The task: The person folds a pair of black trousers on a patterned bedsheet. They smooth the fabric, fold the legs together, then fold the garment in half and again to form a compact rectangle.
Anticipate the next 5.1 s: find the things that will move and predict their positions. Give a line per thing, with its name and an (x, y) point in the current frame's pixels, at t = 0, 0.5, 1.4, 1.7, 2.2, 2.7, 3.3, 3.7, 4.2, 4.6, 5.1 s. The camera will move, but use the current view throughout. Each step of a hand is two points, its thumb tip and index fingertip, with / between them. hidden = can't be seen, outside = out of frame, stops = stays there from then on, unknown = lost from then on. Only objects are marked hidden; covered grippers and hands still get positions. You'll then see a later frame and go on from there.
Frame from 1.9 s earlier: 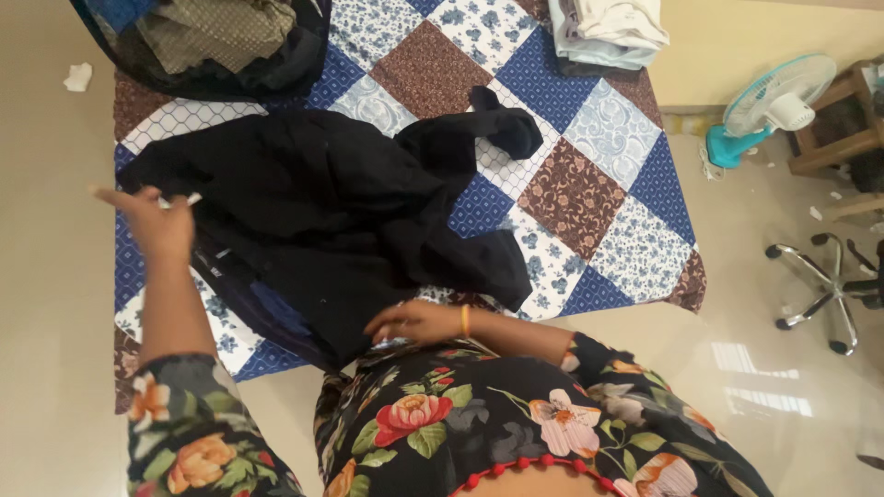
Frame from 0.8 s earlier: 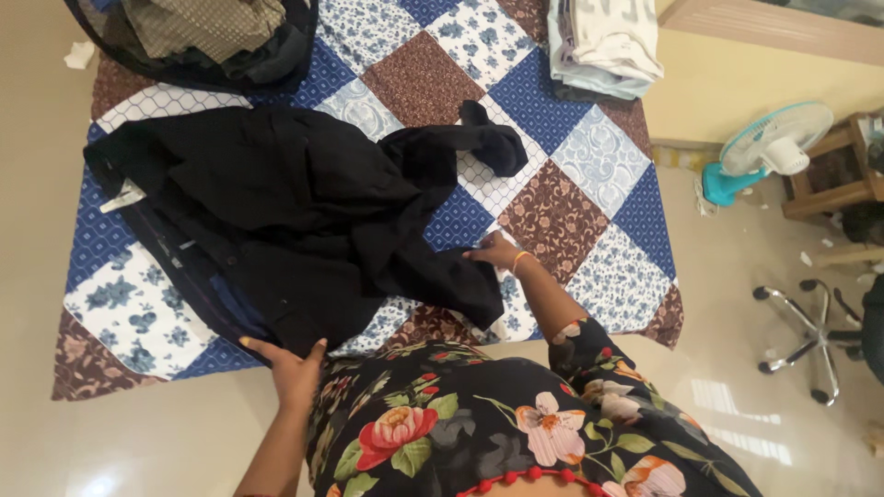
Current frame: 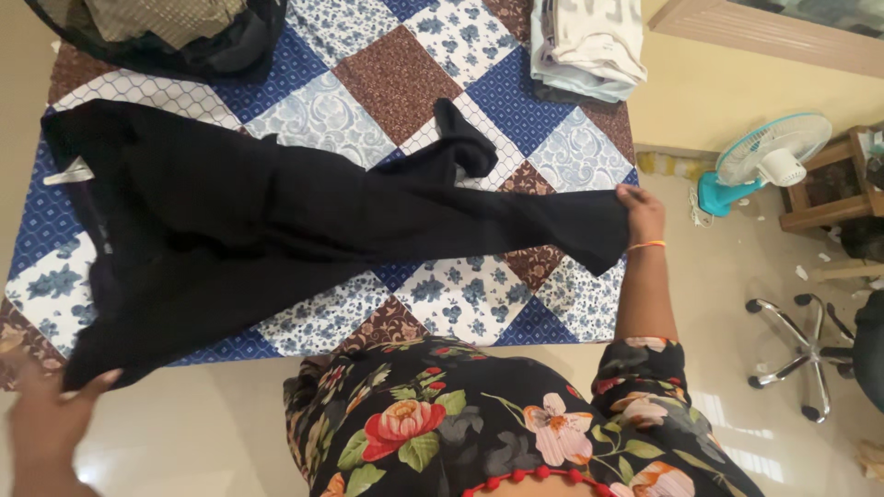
black trousers: (283, 228) (283, 237) (296, 221) (285, 244) (281, 239) (276, 252) (272, 251) (265, 247) (256, 248) (255, 250) (266, 254)
left hand: (120, 373)/(51, 365) (121, 400)/(1, 394) (149, 369)/(55, 373) (156, 367)/(69, 361) (159, 369)/(72, 360) (160, 364)/(69, 358) (159, 361)/(141, 442) (86, 361)/(25, 415) (89, 378)/(46, 424) (116, 376)/(71, 405) (97, 367)/(23, 402)
right hand: (618, 189)/(620, 184) (629, 201)/(627, 194) (584, 49)/(588, 35) (486, 138)/(491, 132) (491, 167)/(489, 158) (582, 225)/(584, 219) (555, 259)/(579, 243) (600, 214)/(606, 217) (567, 262)/(581, 236) (552, 282)/(554, 264) (609, 214)/(612, 202)

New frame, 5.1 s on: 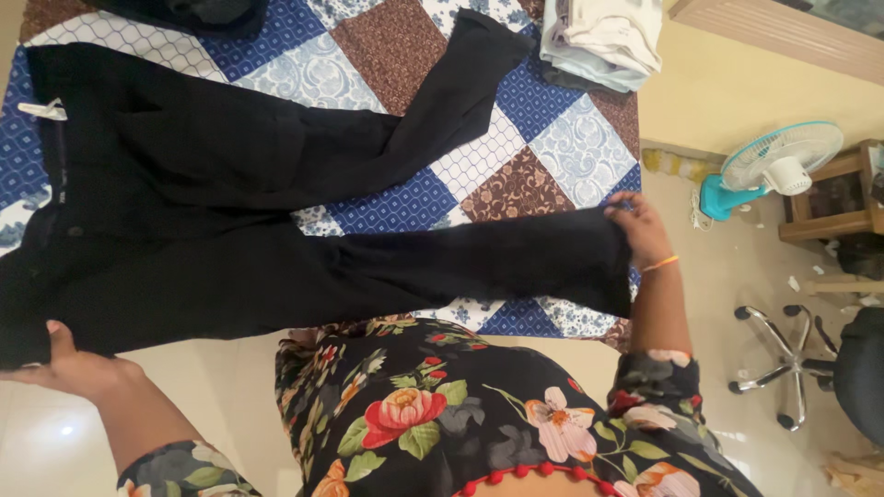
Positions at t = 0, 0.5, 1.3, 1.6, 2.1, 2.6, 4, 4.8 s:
black trousers: (256, 228) (252, 222) (252, 221) (261, 210) (289, 209) (253, 218) (275, 218) (271, 201)
left hand: (68, 332)/outside (91, 337)/(37, 350) (300, 293)/(316, 246) (324, 280)/(349, 233) (280, 205)/(249, 143) (206, 221)/(115, 201) (64, 146)/outside (94, 236)/outside
right hand: (610, 215)/(614, 204) (573, 246)/(559, 224) (576, 274)/(560, 241) (583, 265)/(580, 252) (661, 231)/(660, 229) (564, 257)/(566, 252) (418, 213)/(420, 205) (573, 253)/(588, 241)

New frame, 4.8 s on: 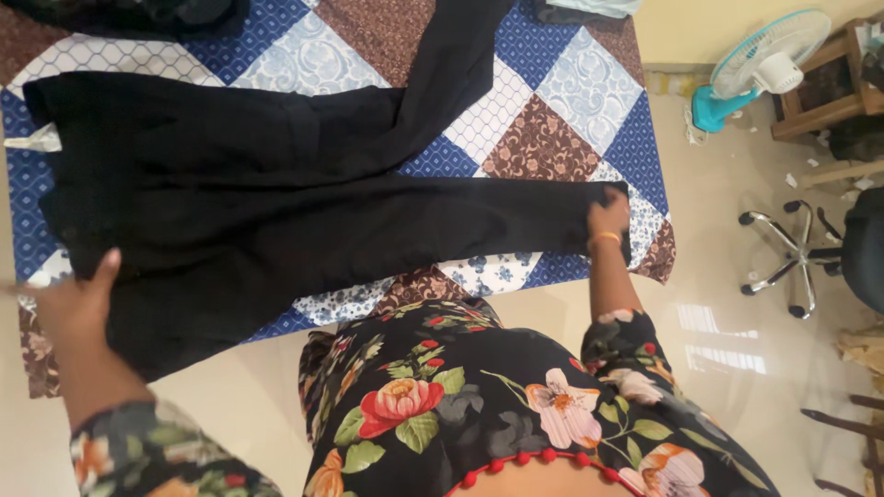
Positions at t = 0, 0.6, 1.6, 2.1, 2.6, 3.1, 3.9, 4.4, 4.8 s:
black trousers: (283, 200) (278, 203) (295, 213) (298, 203) (305, 199) (307, 191) (311, 189) (315, 197) (305, 183)
left hand: (120, 266)/(8, 276) (120, 362)/(70, 367) (268, 140)/(212, 100) (268, 152)/(225, 107) (270, 155)/(225, 109) (265, 140)/(217, 100) (242, 127)/(215, 64) (232, 110)/(222, 56) (238, 92)/(181, 26)
right hand: (596, 197)/(610, 182) (632, 236)/(640, 236) (511, 61)/(523, 43) outside outside (633, 93)/(638, 86) (575, 116)/(595, 97) (568, 95)/(590, 93) (601, 94)/(608, 91)

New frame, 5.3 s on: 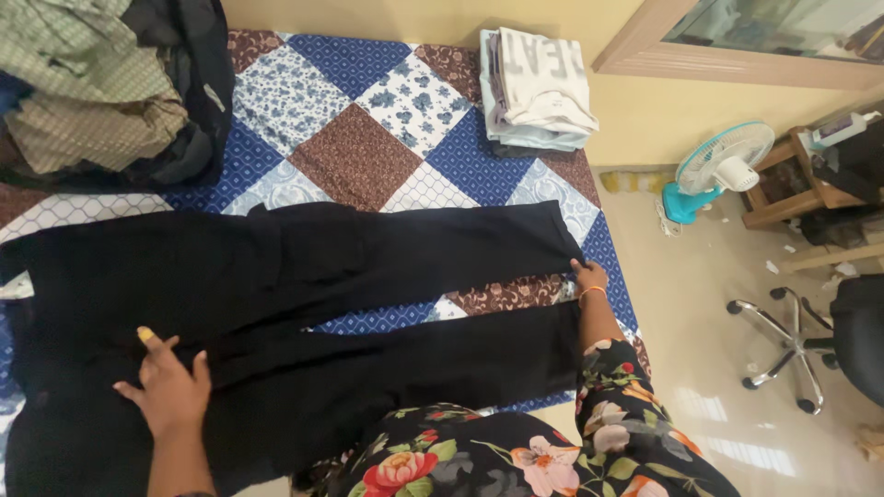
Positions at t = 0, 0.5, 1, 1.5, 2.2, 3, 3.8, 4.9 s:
black trousers: (269, 338) (280, 336) (289, 339) (290, 338) (285, 311) (277, 282) (280, 279) (301, 325)
left hand: (201, 354)/(138, 330) (133, 416)/(57, 427) (98, 477)/outside (121, 480)/outside outside (56, 264)/outside (130, 349)/(90, 416) (257, 376)/(187, 364)
right hand: (567, 253)/(583, 255) (567, 301)/(588, 297) (582, 351)/(634, 366) (582, 353)/(581, 367) (626, 260)/(626, 266) (558, 214)/(567, 214) (507, 254)/(512, 267) (494, 322)/(505, 328)

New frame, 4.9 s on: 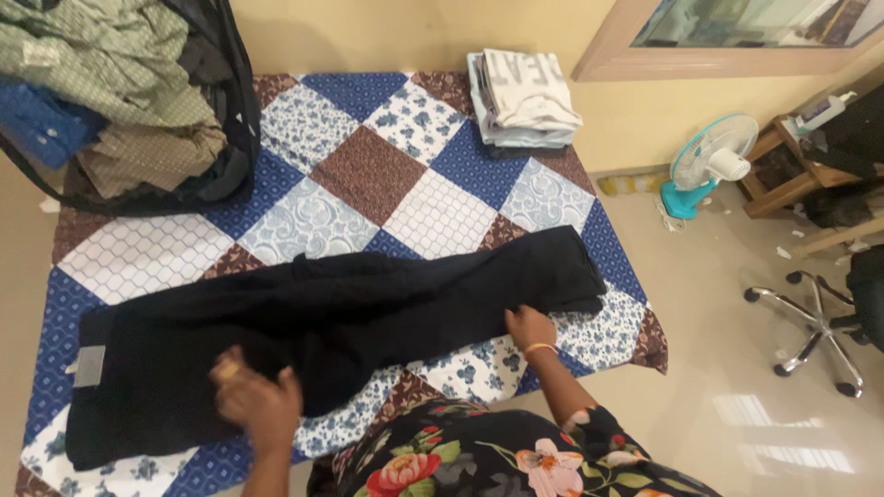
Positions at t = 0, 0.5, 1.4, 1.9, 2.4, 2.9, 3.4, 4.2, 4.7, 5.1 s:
left hand: (288, 375)/(225, 364) (392, 344)/(371, 295) (393, 346)/(380, 300) (392, 352)/(379, 286) (387, 346)/(373, 276) (390, 302)/(370, 252) (392, 304)/(371, 250) (431, 363)/(402, 293) (392, 372)/(408, 318) (429, 371)/(408, 320)
right hand: (506, 310)/(517, 317) (432, 332)/(438, 298) (434, 335)/(439, 301) (762, 310)/(688, 283) (582, 222)/(560, 217) (567, 277)/(583, 269) (582, 271)/(585, 267) (574, 266)/(585, 260) (571, 253)/(588, 245) (578, 275)/(588, 285)

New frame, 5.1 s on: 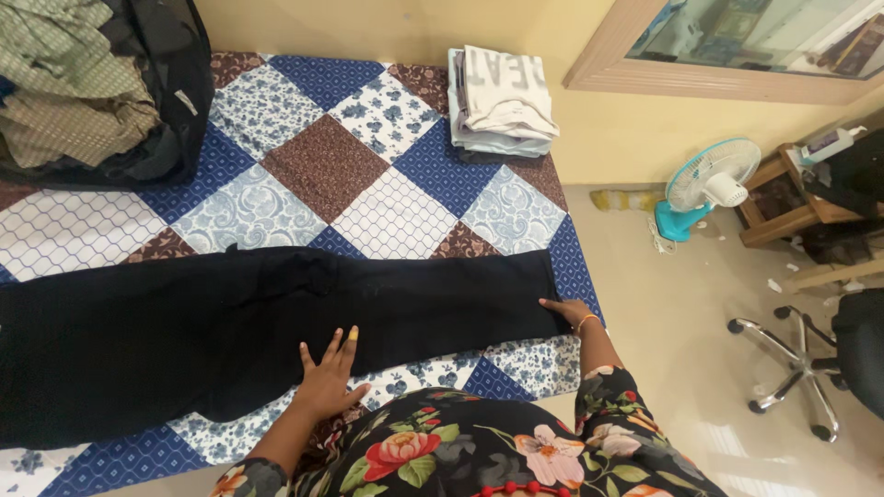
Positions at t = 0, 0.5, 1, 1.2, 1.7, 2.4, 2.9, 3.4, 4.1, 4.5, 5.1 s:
black trousers: (269, 329) (268, 326) (285, 331) (294, 330) (275, 332) (250, 333) (236, 329) (238, 325) (229, 335) stops
left hand: (367, 387)/(351, 332) (369, 387)/(349, 330) (362, 396)/(340, 339) (358, 396)/(335, 338) (356, 389)/(332, 339) (364, 367)/(321, 326) (331, 310)/(304, 307) (362, 330)/(314, 286) (356, 351)/(308, 301) stops
right hand: (536, 300)/(547, 310) (560, 305)/(549, 301) (524, 309)/(521, 300) (523, 302)/(518, 290) (500, 292)/(496, 280) (450, 288)/(450, 273) (369, 356)/(356, 323) (401, 313)/(396, 300) (368, 321)/(388, 278) (373, 346)/(366, 314) (372, 357)/(370, 320)

